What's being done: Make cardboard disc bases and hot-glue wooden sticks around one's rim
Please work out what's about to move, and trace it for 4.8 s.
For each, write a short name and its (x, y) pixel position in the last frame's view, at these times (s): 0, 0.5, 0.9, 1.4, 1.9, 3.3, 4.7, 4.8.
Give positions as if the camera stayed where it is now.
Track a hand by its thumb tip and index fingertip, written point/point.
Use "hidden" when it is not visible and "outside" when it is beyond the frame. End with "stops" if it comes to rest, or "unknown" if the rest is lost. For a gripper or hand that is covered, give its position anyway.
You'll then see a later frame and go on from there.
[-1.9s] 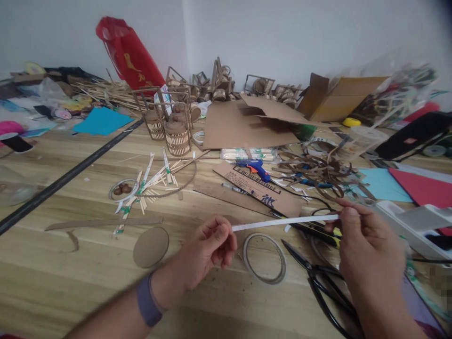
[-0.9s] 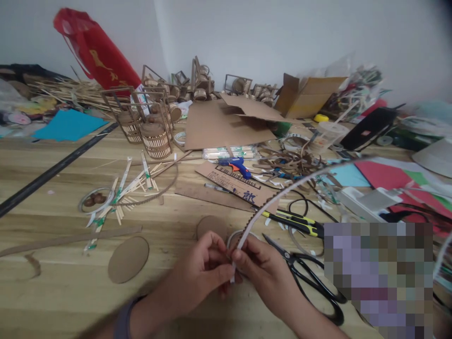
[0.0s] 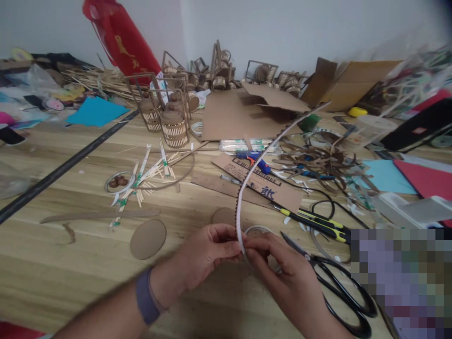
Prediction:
narrow corrugated cardboard strip: (258, 161) (253, 179) (251, 178) (251, 173) (250, 174) (250, 174) (251, 180) (252, 181)
white tape backing paper: (258, 161) (253, 179) (251, 178) (251, 173) (250, 174) (250, 174) hidden hidden

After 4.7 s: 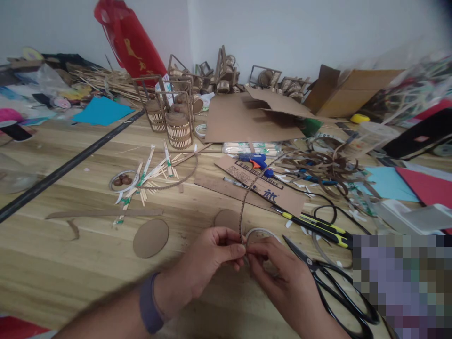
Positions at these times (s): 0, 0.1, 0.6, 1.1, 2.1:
narrow corrugated cardboard strip: (254, 183) (255, 184) (260, 197) (264, 203) (291, 226)
white tape backing paper: hidden hidden hidden (256, 247) (351, 203)
left hand: (253, 252)/(246, 247) (253, 252)/(246, 247) (254, 256)/(249, 251) (255, 260)/(250, 254) (256, 282)/(254, 276)
right hand: (252, 254)/(245, 259) (252, 253)/(245, 260) (253, 257)/(249, 269) (266, 249)/(266, 258) (354, 216)/(354, 220)

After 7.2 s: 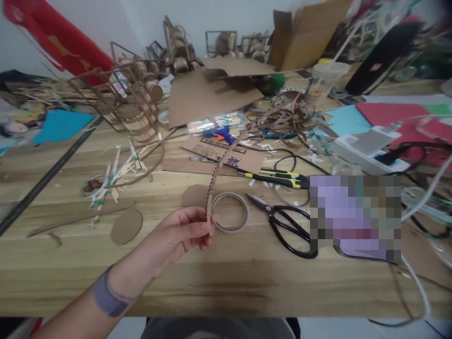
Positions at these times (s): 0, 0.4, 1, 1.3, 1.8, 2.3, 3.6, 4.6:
narrow corrugated cardboard strip: (222, 158) (173, 124) (165, 132) (153, 127) (135, 137) (169, 145) (167, 162) (252, 165)
roll of double-sided tape: (230, 212) (230, 212) (231, 163) (232, 157) stops
brown cardboard disc: (196, 198) (196, 198) (196, 198) (196, 198) (209, 184) (210, 187) (206, 186) (220, 182)
left hand: (214, 227)/(213, 220) (183, 200)/(186, 196) (176, 195)/(181, 193) (175, 194)/(180, 191) (181, 196)/(178, 192) (201, 204)/(201, 196) (184, 201)/(194, 195) (169, 195)/(186, 192)

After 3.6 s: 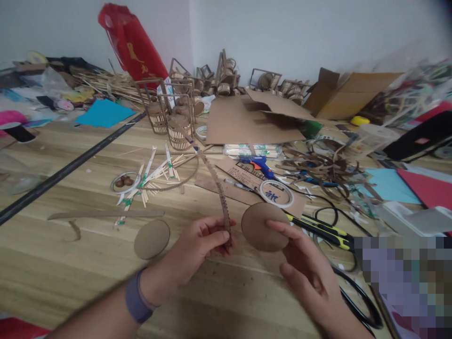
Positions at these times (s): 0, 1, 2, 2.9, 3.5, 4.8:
narrow corrugated cardboard strip: (218, 185) (327, 221) (271, 197) (286, 208) (239, 230) (316, 259)
brown cardboard disc: (266, 227) (274, 223) (250, 232) (251, 244) (268, 233) (247, 235)
left hand: (234, 235)/(238, 227) (229, 227)/(235, 224) (215, 208)/(209, 205) (220, 214)/(215, 210) (225, 226)/(226, 222) (222, 236)/(224, 235)
right hand: (277, 255)/(268, 228) (277, 229)/(274, 222) (255, 251)/(249, 221) (267, 258)/(248, 248) (273, 239)/(273, 219) (254, 241)/(246, 229)

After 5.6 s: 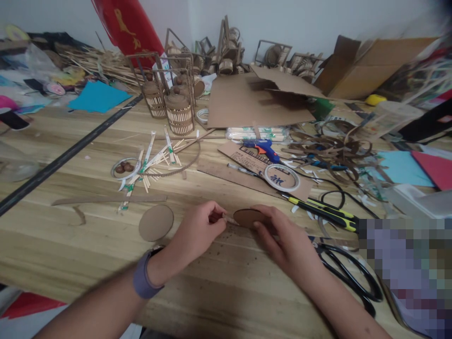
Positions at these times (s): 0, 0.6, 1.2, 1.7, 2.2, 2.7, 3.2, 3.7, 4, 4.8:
narrow corrugated cardboard strip: (321, 239) (314, 236) (317, 240) (323, 240) (324, 240) (323, 238) (321, 237) (320, 237) (282, 228) (280, 202)
brown cardboard disc: (251, 218) (246, 219) (245, 219) (246, 219) (246, 219) (245, 220) (244, 220) (246, 219) (253, 221) (229, 205)
left hand: (225, 220)/(228, 219) (228, 219)/(229, 218) (225, 218)/(227, 217) (227, 220)/(230, 221) (228, 220)/(230, 221) (229, 220)/(233, 220) (229, 219)/(233, 224) (231, 220)/(237, 215) (243, 224)/(242, 201) (222, 201)/(229, 192)
right hand: (258, 223)/(249, 212) (257, 223)/(244, 213) (258, 223)/(246, 215) (257, 223)/(245, 214) (257, 222)/(244, 214) (257, 222)/(242, 213) (258, 222)/(242, 214) (261, 222)/(246, 213) (269, 225)/(259, 214) (267, 223)/(267, 223)

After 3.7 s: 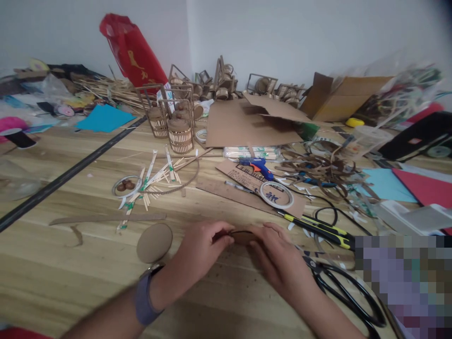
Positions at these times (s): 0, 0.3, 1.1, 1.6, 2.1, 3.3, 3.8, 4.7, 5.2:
narrow corrugated cardboard strip: (314, 255) (278, 246) (273, 220) (280, 237) (280, 234) (260, 235) (262, 236) (260, 241) (257, 247)
brown cardboard disc: (244, 237) (250, 239) (227, 223) (241, 234) (243, 236) (238, 240) (233, 234) (234, 241) (234, 243)
left hand: (229, 239)/(235, 233) (240, 242)/(239, 218) (220, 219)/(226, 210) (229, 229)/(234, 225) (235, 235)/(238, 227) (242, 230)/(238, 231) (245, 238)/(241, 228) (243, 244)/(244, 238) (243, 248)/(245, 242)
right hand: (258, 240)/(243, 231) (266, 243)/(256, 231) (264, 241)/(263, 241) (269, 238)/(259, 235) (267, 238)/(261, 231) (261, 241)/(253, 240) (252, 242)/(250, 248) (256, 245)/(256, 248) (254, 249)/(254, 256)

